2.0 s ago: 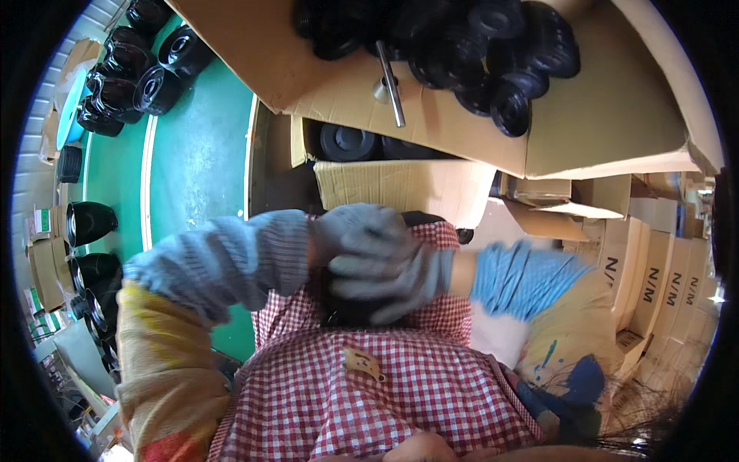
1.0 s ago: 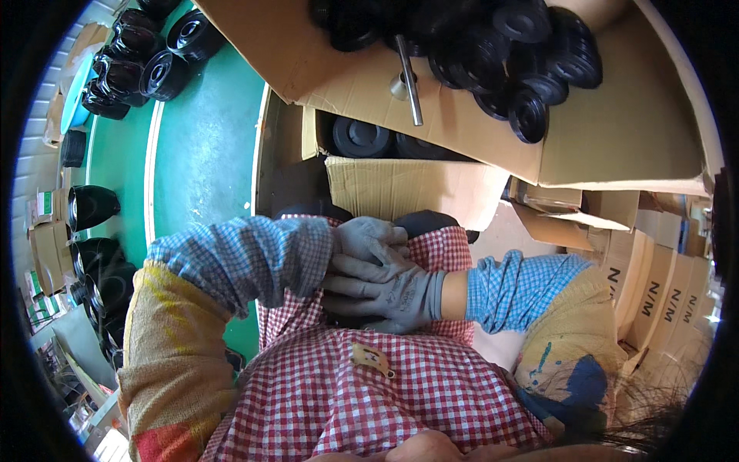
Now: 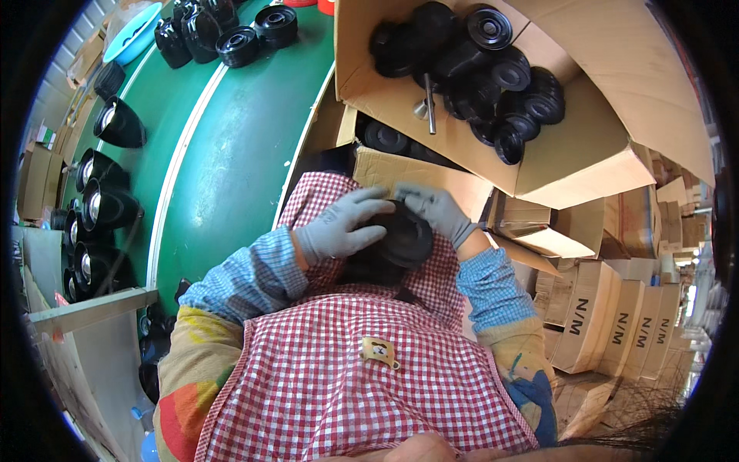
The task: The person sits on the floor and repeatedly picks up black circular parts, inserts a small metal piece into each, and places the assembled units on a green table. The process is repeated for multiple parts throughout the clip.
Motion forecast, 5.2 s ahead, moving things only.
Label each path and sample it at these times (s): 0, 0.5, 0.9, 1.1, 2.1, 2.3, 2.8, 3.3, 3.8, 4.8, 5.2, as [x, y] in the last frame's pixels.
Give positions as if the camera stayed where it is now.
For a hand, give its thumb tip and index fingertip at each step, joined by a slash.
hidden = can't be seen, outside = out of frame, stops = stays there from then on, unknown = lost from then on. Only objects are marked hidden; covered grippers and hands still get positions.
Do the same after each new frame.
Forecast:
metal T-handle wrench: [428, 104] [428, 107] [422, 180] [419, 200] [406, 207] [406, 208] [405, 203] [402, 200] [399, 205] [420, 183] [428, 102]
round black base cap: [401, 234] [403, 217] [403, 217] [408, 228] [403, 233] [403, 237] [398, 233] [387, 229] [385, 231] [401, 219] [401, 219]
left hand: [374, 228]/[383, 209] [346, 176]/[354, 164] [379, 176]/[394, 154] [387, 213]/[400, 193] [401, 223]/[382, 209] [395, 222]/[380, 211] [378, 214]/[382, 203] [374, 196]/[383, 194] [373, 205]/[374, 201] [412, 177]/[435, 156] [317, 203]/[326, 173]
right hand: [407, 197]/[401, 183] [426, 127]/[434, 119] [451, 205]/[432, 183] [445, 210]/[421, 197] [418, 216]/[409, 201] [415, 227]/[403, 209] [411, 224]/[396, 206] [408, 219]/[416, 213] [402, 224]/[409, 214] [427, 199]/[423, 194] [426, 122]/[434, 109]

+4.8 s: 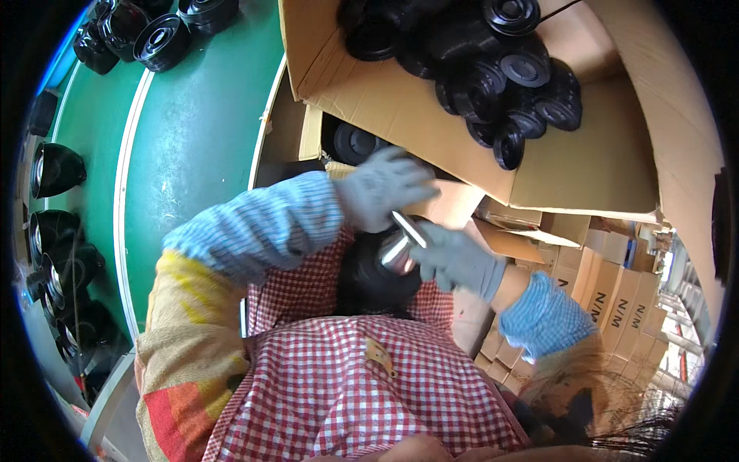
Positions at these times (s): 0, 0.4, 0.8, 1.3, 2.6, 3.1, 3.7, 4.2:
metal T-handle wrench: [406, 234] [417, 96] [424, 108] stops
glossy black thermos jug: [374, 295] [374, 295] [370, 294] [129, 157] [87, 81] stops
round black base cap: [383, 263] [383, 263] [400, 282] [170, 152] hidden hidden hidden hidden
glossy black thermos jug: [57, 170] [57, 170] [57, 170] [57, 170] [119, 232] [384, 327] [382, 285] [384, 276]
left hand: [395, 212]/[426, 187] [284, 257]/[288, 223] [308, 290]/[313, 277] [116, 193]/[124, 173] [141, 256]/[116, 243] [329, 278]/[360, 278] [361, 234]/[377, 229] [341, 187]/[342, 152]
right hand: [414, 249]/[409, 234] [412, 119]/[423, 101] [403, 261]/[390, 236] [362, 192]/[361, 157] [400, 246]/[407, 199] [392, 340]/[407, 325] [445, 235]/[453, 220] [492, 171]/[496, 164]

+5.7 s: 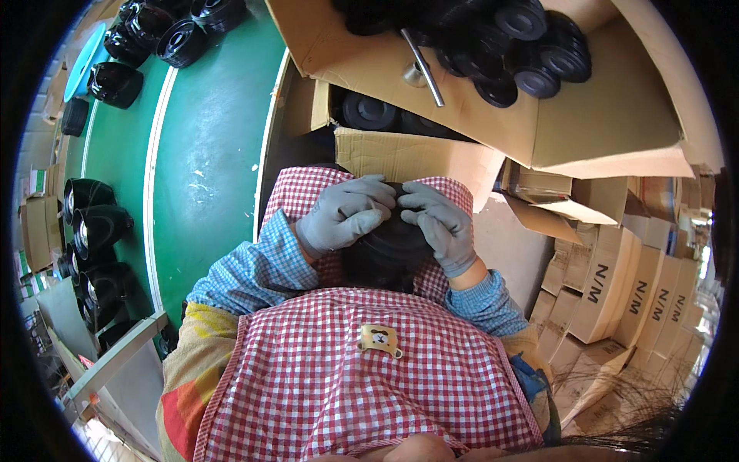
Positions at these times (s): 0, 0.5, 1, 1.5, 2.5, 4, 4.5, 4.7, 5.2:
metal T-handle wrench: [421, 68] [421, 68] [421, 68] [421, 68] [421, 68] [421, 68] [415, 62] [412, 112] [394, 200]
glossy black thermos jug: [382, 263] [381, 264] [378, 266] [404, 262] [379, 268] [376, 255] [383, 257] stops
round black base cap: [393, 224] [397, 221] [389, 226] [410, 226] [388, 224] [379, 223] [385, 219] [385, 219] [390, 233]
left hand: [376, 216]/[386, 218] [383, 238]/[389, 217] [372, 225]/[384, 208] [396, 269]/[406, 183] [374, 222]/[368, 155] [400, 200]/[421, 188] [363, 107]/[367, 88] [355, 117]/[373, 74] [358, 226]/[364, 187]
right hand: [418, 217]/[406, 211] [413, 247]/[404, 207] [397, 249]/[398, 214] [417, 219]/[404, 182] [395, 271]/[384, 222] [387, 246]/[357, 218] [422, 95]/[434, 65] [442, 133]/[429, 107] [430, 199]/[399, 181]

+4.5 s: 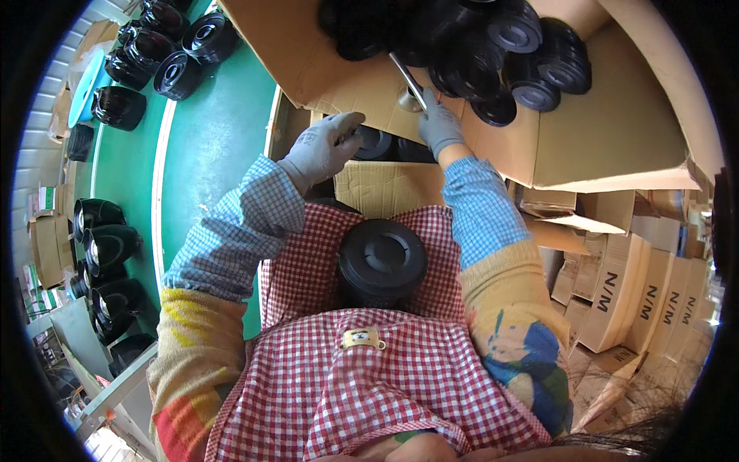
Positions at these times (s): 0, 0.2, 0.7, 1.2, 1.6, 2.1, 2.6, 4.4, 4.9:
metal T-handle wrench: [410, 84] [405, 143] [386, 242] [383, 243] [393, 253] [367, 228] [357, 214] [404, 90] [404, 90]
glossy black thermos jug: [380, 285] [380, 285] [380, 285] [380, 285] [380, 285] [380, 285] hidden [312, 204] [111, 143]
round black base cap: [382, 254] [382, 254] [386, 268] [382, 269] [387, 280] [366, 268] [348, 255] hidden hidden
left hand: [356, 141]/[359, 119] [344, 158]/[359, 113] [349, 270]/[355, 232] [350, 274]/[337, 255] [379, 245]/[363, 247] [382, 206]/[374, 208] [431, 313]/[442, 288] [276, 223]/[276, 201] [117, 140]/[121, 146]
right hand: [418, 119]/[429, 86] [436, 164]/[423, 136] [424, 234]/[392, 218] [404, 253]/[398, 234] [409, 270]/[406, 257] [399, 340]/[346, 253] [458, 188]/[365, 174] [450, 185]/[446, 175] [428, 202]/[426, 195]

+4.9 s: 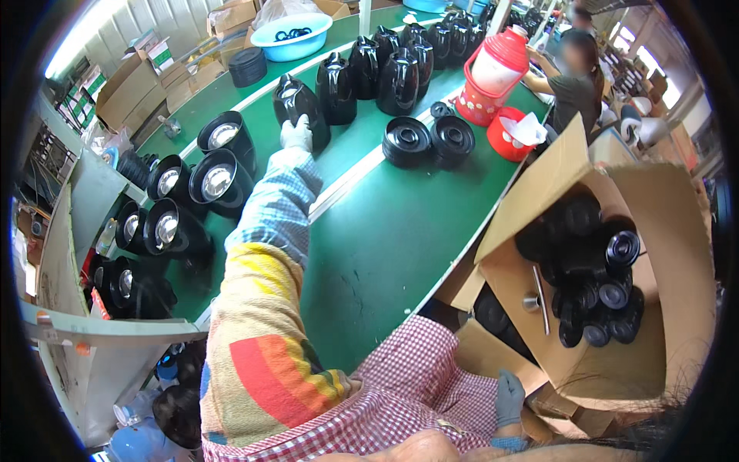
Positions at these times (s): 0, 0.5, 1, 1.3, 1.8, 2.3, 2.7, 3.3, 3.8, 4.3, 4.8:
glossy black thermos jug: [300, 111] [320, 107] stops
glossy black thermos jug: [222, 185] [239, 180] [351, 277] [476, 436] [472, 438] [476, 424] [472, 420] [472, 420] [472, 420] [459, 430] [458, 431]
round black base cap: hidden hidden hidden [578, 345] [578, 345] [578, 345] [578, 345] [551, 376] [512, 418] [494, 421] [496, 422]
left hand: [310, 117]/[304, 124] [259, 196]/[239, 176] [318, 303]/[318, 289] [427, 409]/[445, 409] [438, 405]/[453, 411] [465, 386]/[481, 378] [467, 371]/[479, 361] [512, 384]/[545, 367] [502, 397]/[504, 397] [488, 406]/[487, 408] [477, 419]/[485, 410]
right hand: [502, 381]/[502, 376] [498, 376]/[496, 371] [503, 393]/[520, 371] [492, 438]/[514, 425] [467, 453]/[481, 446] [444, 426]/[452, 425] [551, 353]/[560, 346] [561, 389]/[559, 378] [519, 414]/[499, 403] [486, 416]/[493, 423] [486, 432]/[490, 415]

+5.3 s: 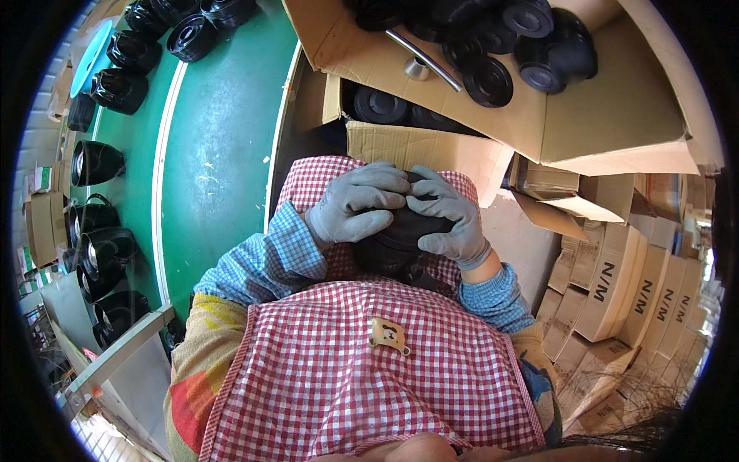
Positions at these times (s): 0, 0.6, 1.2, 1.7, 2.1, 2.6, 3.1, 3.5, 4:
glossy black thermos jug: [389, 255] [396, 259] [413, 250] [393, 254] [382, 254] [395, 244] [391, 242] [388, 241] [394, 230]
round black base cap: [402, 216] [409, 219] [420, 200] [399, 210] [391, 209] [403, 203] [397, 206] [392, 207] [400, 199]
left hand: [387, 218]/[402, 204] [388, 233]/[396, 213] [394, 234]/[407, 216] [386, 194]/[380, 131] [396, 160]/[397, 153] [412, 184]/[425, 172] [437, 173]/[439, 170] [412, 180]/[420, 168] [424, 146]/[425, 138]
right hand: [418, 252]/[410, 207] [427, 236]/[401, 195] [406, 199]/[404, 161] [411, 217]/[398, 174] [389, 275]/[373, 190] [403, 252]/[371, 195] [363, 266]/[328, 220] [400, 230]/[375, 190] [397, 155]/[385, 112]

